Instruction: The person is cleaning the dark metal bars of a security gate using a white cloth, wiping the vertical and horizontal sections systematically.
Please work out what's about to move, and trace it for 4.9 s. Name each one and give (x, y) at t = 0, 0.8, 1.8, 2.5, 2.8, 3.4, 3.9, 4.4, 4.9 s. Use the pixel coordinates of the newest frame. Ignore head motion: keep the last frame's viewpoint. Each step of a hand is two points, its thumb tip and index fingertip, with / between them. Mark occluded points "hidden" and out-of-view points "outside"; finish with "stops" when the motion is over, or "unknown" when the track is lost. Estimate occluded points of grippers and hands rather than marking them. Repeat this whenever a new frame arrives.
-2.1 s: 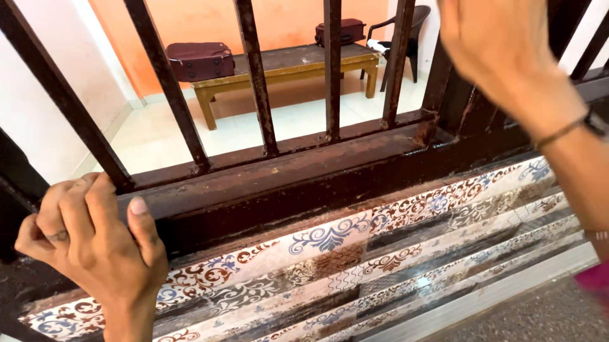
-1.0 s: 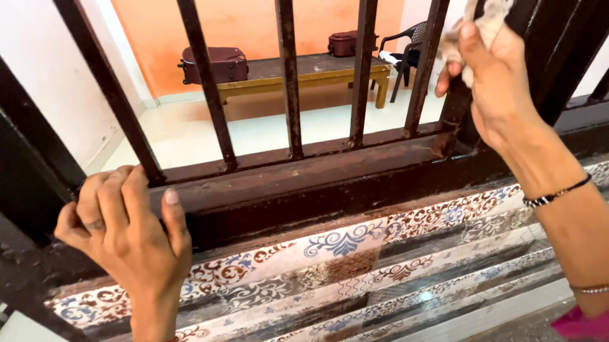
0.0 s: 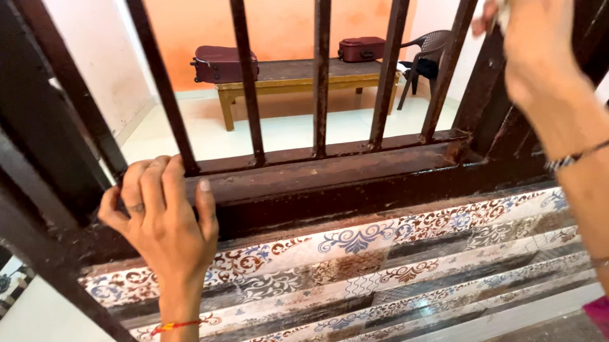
small white cloth: (501, 13) hidden (374, 88) (382, 149) (318, 55) (316, 71) (305, 90) (294, 108) (284, 124)
left hand: (200, 179)/(181, 165) (203, 175)/(182, 163) (220, 179)/(178, 159) (363, 147)/(354, 149) (289, 42)/(278, 31) (322, 70)/(297, 66) (285, 90)/(288, 78) (273, 158)/(273, 152) (273, 124)/(276, 130)
right hand: outside outside (369, 84)/(384, 82) (391, 189)/(403, 159) (384, 188)/(386, 162) (380, 188)/(381, 165) (382, 188)/(383, 166) (388, 172)/(378, 150) (374, 220)/(372, 194)

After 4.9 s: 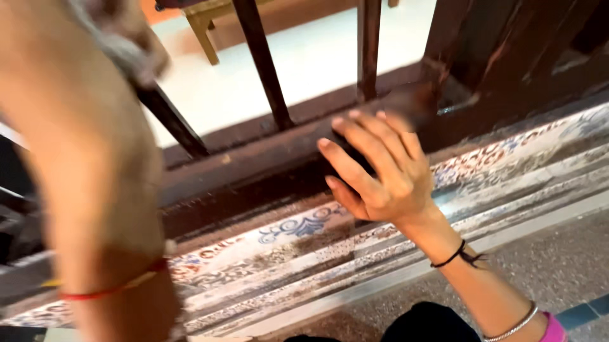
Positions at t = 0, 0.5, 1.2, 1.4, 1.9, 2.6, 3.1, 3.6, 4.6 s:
small white cloth: (122, 40) (100, 3) hidden hidden outside outside hidden outside hidden
left hand: (65, 43)/(125, 52) outside/(130, 11) unknown
right hand: (329, 174)/(326, 137) (221, 228)/(240, 160) (186, 170)/(237, 105) (181, 171)/(233, 95) (186, 176)/(244, 109) (195, 179)/(271, 144) (204, 176)/(276, 142) (185, 169)/(276, 145) (191, 173)/(262, 128)

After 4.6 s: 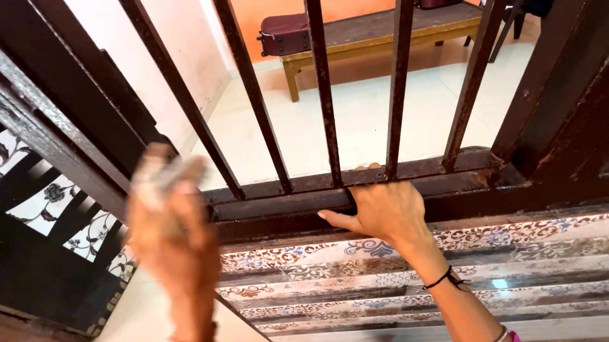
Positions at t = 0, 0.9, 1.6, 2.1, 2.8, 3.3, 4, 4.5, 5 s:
small white cloth: (160, 178) (139, 122) (167, 159) (156, 136) (139, 130) (159, 165) (223, 164) (188, 110) (188, 78)
left hand: (178, 175)/(194, 162) (172, 139)/(166, 111) (186, 161)/(192, 153) (173, 149)/(179, 129) (163, 142)/(170, 121) (180, 192)/(193, 158) (246, 167)/(252, 153) (216, 122)/(220, 111) (209, 92)/(222, 74)

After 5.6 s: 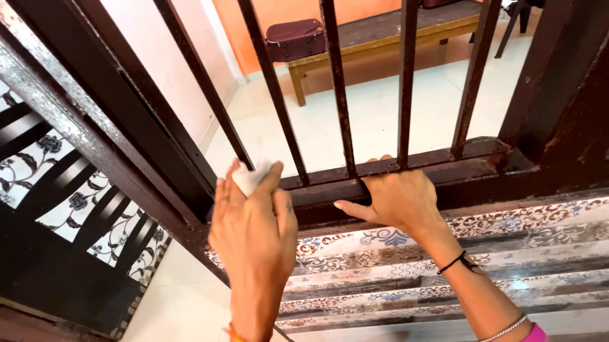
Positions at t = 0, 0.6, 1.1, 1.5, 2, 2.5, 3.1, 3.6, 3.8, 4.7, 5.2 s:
small white cloth: (250, 177) (296, 149) (279, 90) (304, 153) (315, 127) outside outside (483, 209) (377, 128) (368, 93) (352, 97)
left hand: (275, 189)/(275, 163) (318, 164)/(316, 134) (293, 108)/(310, 90) (318, 167)/(329, 152) (325, 144)/(326, 119) (345, 229)/(333, 197) (297, 167)/(301, 138) (309, 187)/(311, 167) (308, 184)/(308, 167) (309, 183)/(309, 162) (309, 183)/(309, 161)
right hand: (338, 206)/(372, 185) (340, 203)/(377, 185) (339, 211)/(369, 185) (337, 203)/(372, 181) (339, 205)/(381, 190) (389, 267)/(386, 243) (397, 340)/(395, 311) (484, 206)/(523, 216) (385, 123)/(394, 115) (344, 107)/(364, 93) (362, 91)/(362, 90)

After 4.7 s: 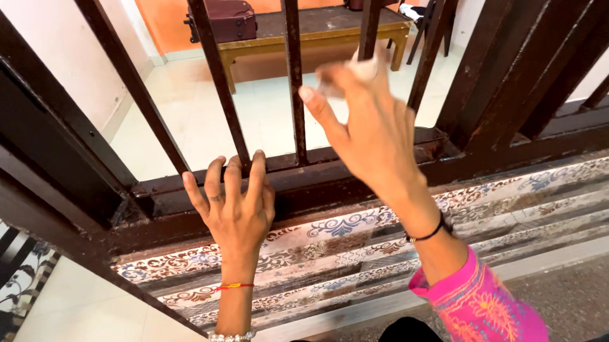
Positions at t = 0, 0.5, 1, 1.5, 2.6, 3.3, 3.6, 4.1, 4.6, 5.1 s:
small white cloth: (362, 68) (352, 68) (350, 129) (382, 28) (440, 59) (483, 3) (428, 111) (470, 29) (541, 102) (475, 79)
right hand: (306, 91)/(324, 79) (330, 74)/(325, 74) (325, 136)/(326, 134) (343, 54)/(339, 69) (396, 71)/(386, 88) (411, 15)/(397, 50) (383, 117)/(378, 133) (408, 50)/(398, 77) (480, 120)/(452, 105) (446, 86)/(430, 107)

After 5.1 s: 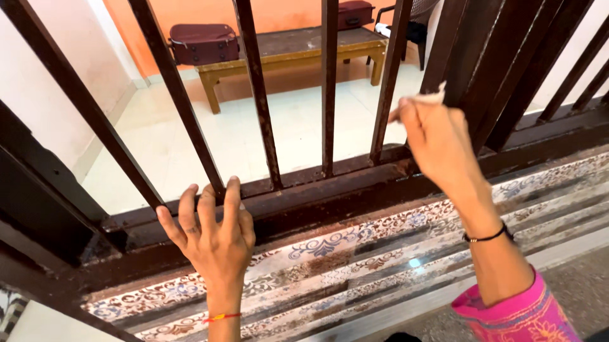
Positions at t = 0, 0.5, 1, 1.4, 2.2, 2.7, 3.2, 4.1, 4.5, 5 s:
small white cloth: (426, 98) (418, 40) (411, 129) (423, 5) (385, 42) (369, 137) (381, 70) (314, 62) (317, 151) (321, 49)
right hand: (406, 102)/(395, 122) (430, 26)/(430, 48) (393, 133)/(392, 142) (420, 5)/(413, 46) (356, 52)/(369, 83) (340, 137)/(344, 152) (352, 79)/(347, 113) (288, 84)/(285, 69) (292, 166)/(285, 161) (278, 72)/(275, 81)

